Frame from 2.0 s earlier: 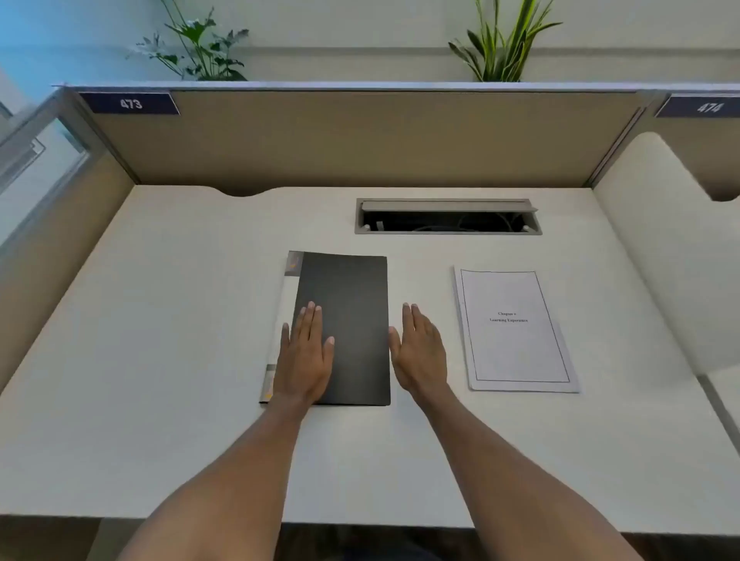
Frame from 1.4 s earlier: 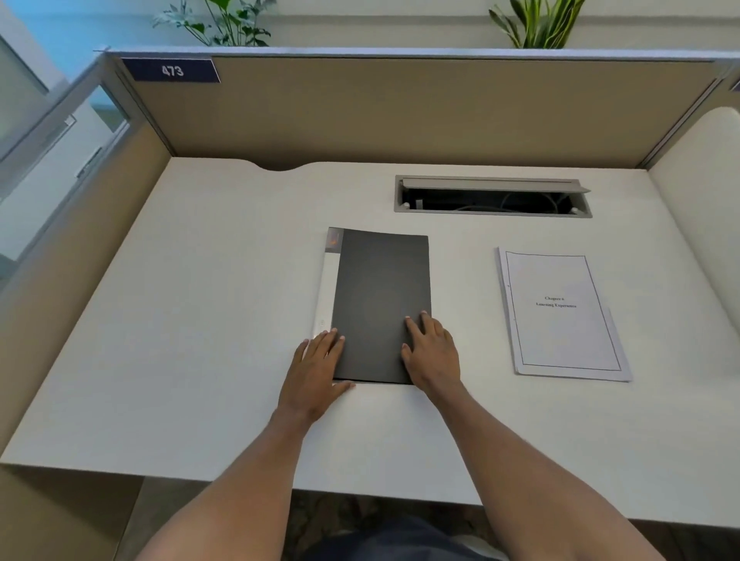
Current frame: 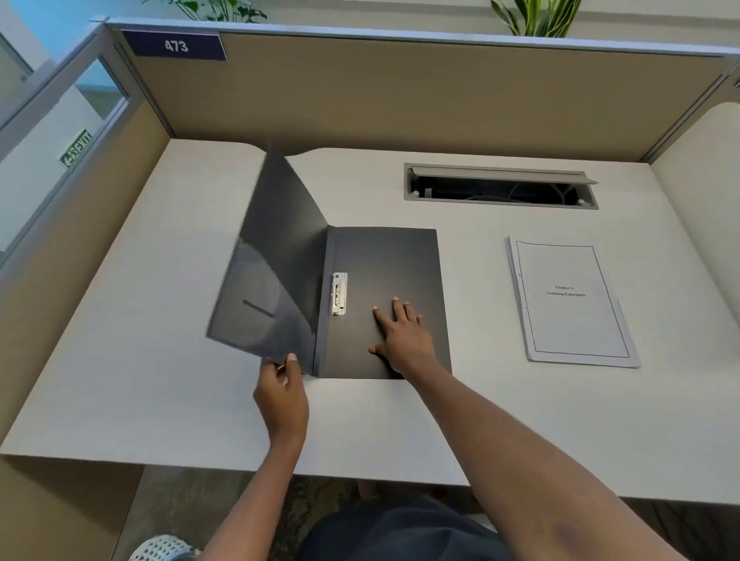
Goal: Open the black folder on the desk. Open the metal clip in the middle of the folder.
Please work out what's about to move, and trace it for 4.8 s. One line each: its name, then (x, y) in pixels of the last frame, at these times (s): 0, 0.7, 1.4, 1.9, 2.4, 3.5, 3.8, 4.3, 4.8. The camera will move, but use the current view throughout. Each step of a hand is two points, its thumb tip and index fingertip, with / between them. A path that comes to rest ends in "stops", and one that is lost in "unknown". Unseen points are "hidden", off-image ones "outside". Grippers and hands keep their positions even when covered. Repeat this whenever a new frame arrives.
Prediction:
left hand: (291, 357)/(293, 357) (290, 354)/(256, 322) (347, 330)/(302, 301) (346, 331)/(303, 304) (342, 334)/(304, 304) (347, 332)/(303, 302) (348, 332)/(304, 304) (348, 329)/(303, 301) (357, 322)/(325, 300)
right hand: (371, 345)/(378, 304) (372, 345)/(379, 304) (342, 307)/(367, 281) (333, 305)/(373, 279) (334, 306)/(372, 280) (333, 252)/(337, 262) (334, 250)/(337, 257) (351, 250)/(353, 252) (393, 277)/(403, 258)

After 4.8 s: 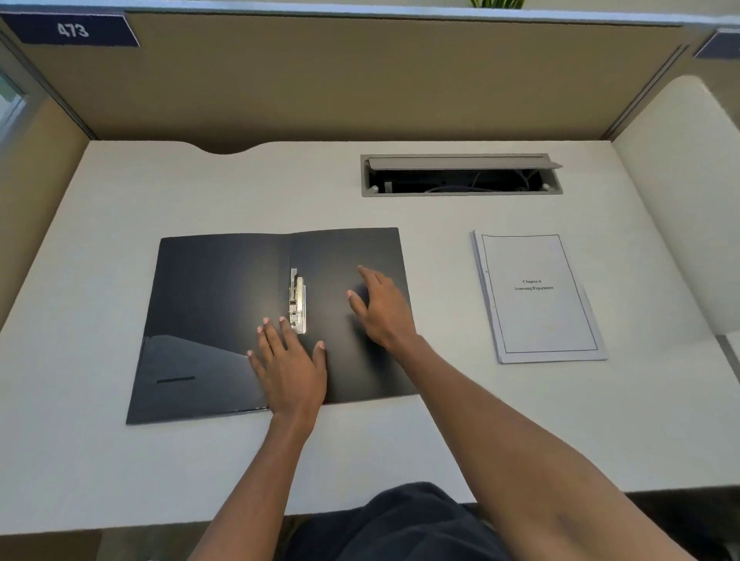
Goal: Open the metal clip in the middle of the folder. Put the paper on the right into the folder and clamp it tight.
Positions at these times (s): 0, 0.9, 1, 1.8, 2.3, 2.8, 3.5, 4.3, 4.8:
white printed paper stack: (535, 295) (535, 295) (538, 296) (532, 295) (528, 296) (533, 295) (484, 304) (380, 308) (361, 308)
left hand: (318, 344)/(281, 322) (507, 305)/(481, 281) (513, 303)/(485, 282) (512, 302)/(495, 304) (492, 303)/(493, 296) (496, 306)/(494, 300) (437, 314)/(432, 309) (297, 320)/(274, 282) (299, 347)/(280, 291)
right hand: (353, 291)/(364, 267) (568, 287)/(577, 274) (581, 288)/(591, 277) (558, 315)/(584, 301) (555, 314)/(582, 299) (568, 303)/(588, 293) (539, 310)/(549, 315) (428, 309)/(425, 306) (405, 306)/(404, 303)

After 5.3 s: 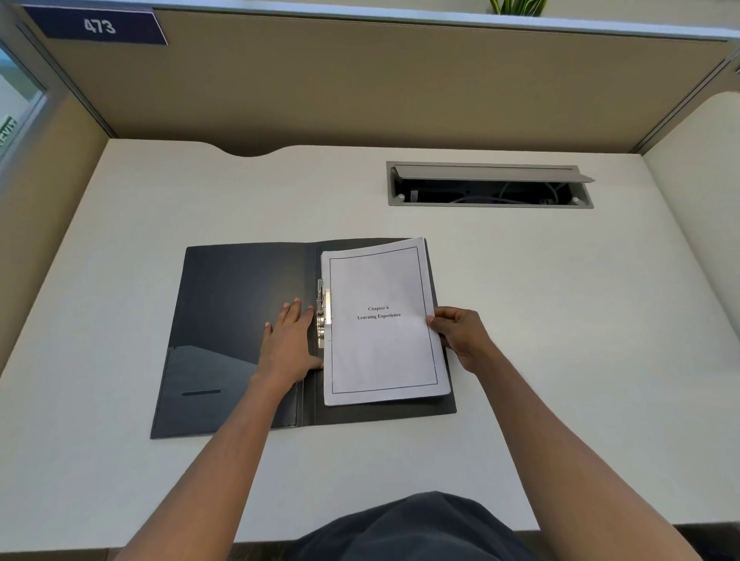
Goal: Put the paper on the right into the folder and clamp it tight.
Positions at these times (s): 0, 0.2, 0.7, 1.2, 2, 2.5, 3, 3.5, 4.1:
left hand: (325, 360)/(308, 303) (326, 360)/(308, 304) (303, 290)/(303, 278) (319, 252)/(329, 250) (354, 251)/(362, 246) (357, 256)/(368, 251) (331, 240)/(330, 241) (321, 256)/(326, 255) (320, 257)/(325, 254)
right hand: (426, 321)/(428, 318) (425, 321)/(427, 319) (431, 311)/(434, 325) (443, 312)/(437, 313) (406, 398)/(401, 397) (397, 408)/(390, 401) (443, 369)/(448, 350) (431, 372)/(437, 353) (428, 376)/(441, 345)

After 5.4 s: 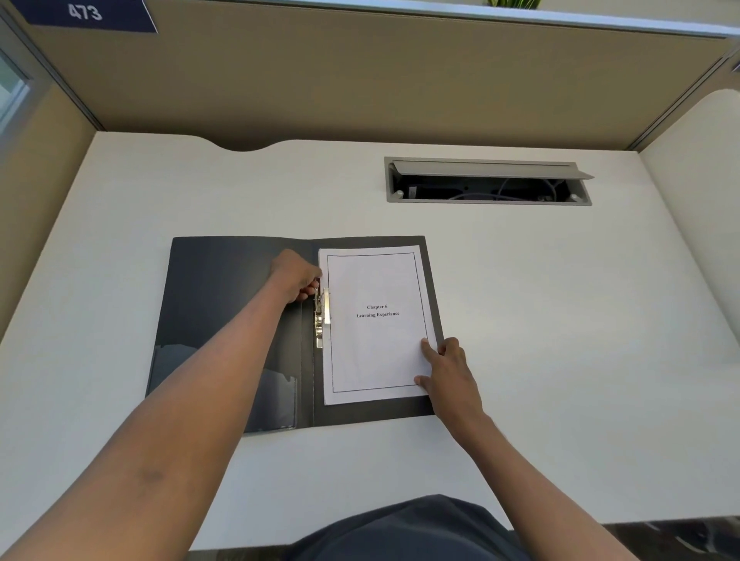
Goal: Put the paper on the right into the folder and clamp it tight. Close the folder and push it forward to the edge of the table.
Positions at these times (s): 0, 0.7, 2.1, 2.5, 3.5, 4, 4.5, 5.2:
black folder: (299, 330) (299, 330) (299, 330) (299, 330) (306, 326) (326, 327) (363, 331) (392, 326)
left hand: (315, 279)/(315, 283) (316, 309)/(315, 308) (319, 341)/(307, 351) (311, 343)/(307, 350) (160, 294)/(151, 296) (226, 243)/(235, 253) (332, 259)/(349, 250) (387, 346)/(385, 294)
right hand: (421, 376)/(428, 340) (421, 377)/(428, 340) (421, 377)/(427, 341) (422, 377)/(430, 340) (365, 382)/(371, 344) (355, 360)/(363, 325) (337, 276)/(358, 228) (434, 320)/(450, 292)

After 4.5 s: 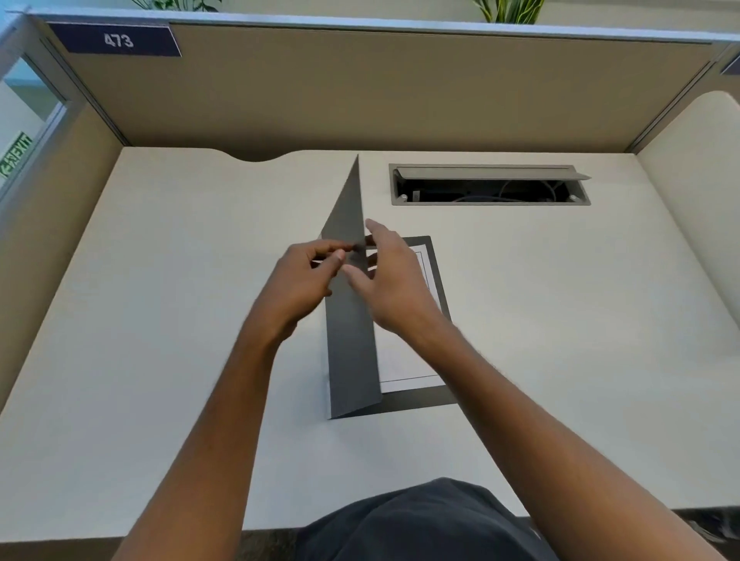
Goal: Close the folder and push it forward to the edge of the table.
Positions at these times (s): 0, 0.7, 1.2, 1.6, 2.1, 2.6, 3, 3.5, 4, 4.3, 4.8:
black folder: (370, 318) (399, 320) (394, 323) (392, 325) (395, 326) (415, 323) (428, 327) (420, 326) (355, 281) (336, 242) (331, 212)
left hand: (340, 249)/(356, 242) (393, 338)/(391, 290) (390, 338)/(388, 298) (355, 319)/(324, 302) (359, 320)/(337, 312) (365, 315)/(356, 298) (378, 320)/(366, 303) (374, 320)/(359, 299) (315, 278)/(305, 265) (297, 238)/(286, 226) (298, 206)/(282, 203)
right hand: (344, 263)/(363, 221) (437, 312)/(452, 286) (424, 334)/(437, 306) (425, 339)/(439, 310) (429, 340)/(442, 313) (447, 341)/(465, 323) (459, 329)/(490, 310) (452, 335)/(482, 308) (386, 287)/(407, 264) (366, 250)/(387, 230) (359, 220)/(383, 204)

